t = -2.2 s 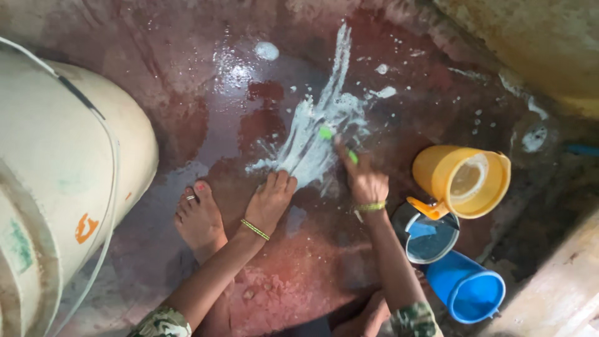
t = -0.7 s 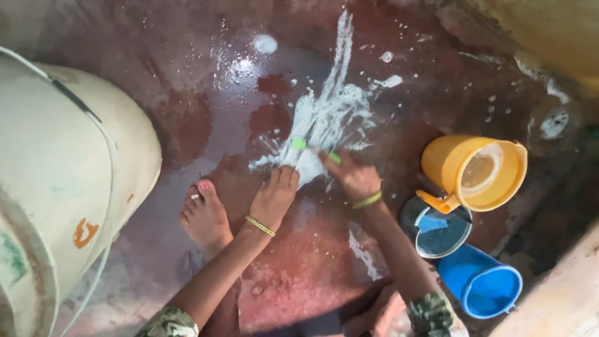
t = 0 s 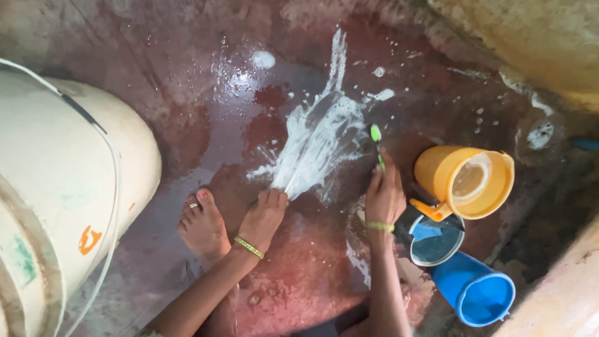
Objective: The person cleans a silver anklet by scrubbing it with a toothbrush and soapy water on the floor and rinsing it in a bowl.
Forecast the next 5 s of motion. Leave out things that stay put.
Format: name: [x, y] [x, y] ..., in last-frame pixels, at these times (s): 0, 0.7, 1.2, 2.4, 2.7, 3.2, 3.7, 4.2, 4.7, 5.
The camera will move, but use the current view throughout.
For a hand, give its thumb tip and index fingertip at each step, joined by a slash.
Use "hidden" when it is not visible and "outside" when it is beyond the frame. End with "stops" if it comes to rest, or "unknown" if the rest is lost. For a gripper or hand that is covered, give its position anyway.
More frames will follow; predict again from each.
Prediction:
green and black toothbrush: [379, 152] [315, 184] stops
silver anklet: [301, 159] [324, 140] [448, 241] hidden hidden [378, 235] [377, 240] [377, 246] [378, 249] hidden
yellow plastic mug: [466, 181] [466, 181] [466, 181] [388, 177] [371, 208] [363, 212] stops
left hand: [281, 202]/[278, 200] [295, 156]/[301, 140] [445, 267]/[459, 259] [372, 201]/[366, 195] [336, 232]/[347, 211] [337, 226]/[362, 204] [339, 204]/[347, 196] [357, 240]/[379, 236] [354, 247]/[384, 228] [345, 206]/[351, 195]
right hand: [378, 167]/[385, 149] [321, 167]/[330, 155] [443, 276]/[452, 266] [371, 183]/[370, 177] [358, 215]/[357, 202] [387, 256]/[392, 233] [357, 196]/[357, 189] [381, 267]/[382, 247] [380, 270]/[385, 251] [363, 221]/[364, 216]

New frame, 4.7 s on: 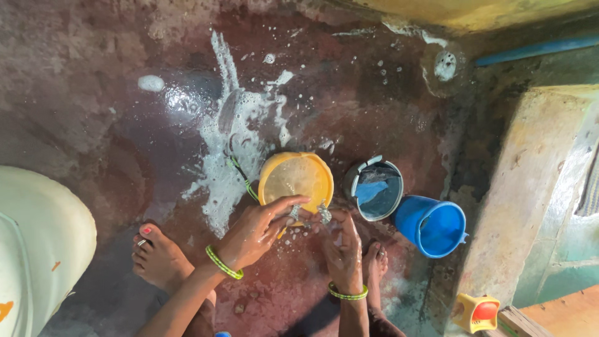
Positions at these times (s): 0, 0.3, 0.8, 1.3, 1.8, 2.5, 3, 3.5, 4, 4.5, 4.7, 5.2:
silver anklet: [311, 214] hidden hidden hidden hidden hidden hidden hidden hidden hidden [279, 196] hidden
left hand: [285, 221]/[305, 193] [284, 189]/[287, 176] [284, 187]/[290, 175] [284, 195]/[293, 182] [280, 194]/[295, 174] [290, 218]/[307, 195] [278, 202]/[284, 182] [275, 195]/[279, 181] [289, 210]/[292, 199] [269, 201]/[273, 186] [273, 198]/[275, 178] [261, 181]/[263, 171]
right hand: [325, 233]/[322, 214] [302, 195]/[303, 190] [299, 197]/[299, 194] [304, 196]/[306, 193] [305, 190]/[300, 179] [319, 214]/[312, 194] [290, 193]/[289, 188] [285, 193]/[286, 188] [282, 195]/[282, 193] [285, 193]/[289, 177] [282, 207]/[281, 194] [266, 166]/[266, 155]

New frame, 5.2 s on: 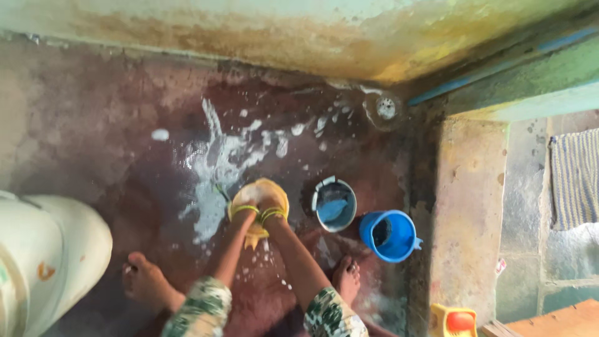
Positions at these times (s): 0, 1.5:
left hand: [256, 201]/[257, 193] [219, 318]/[223, 281]
right hand: [255, 186]/[255, 178] [369, 262]/[364, 250]

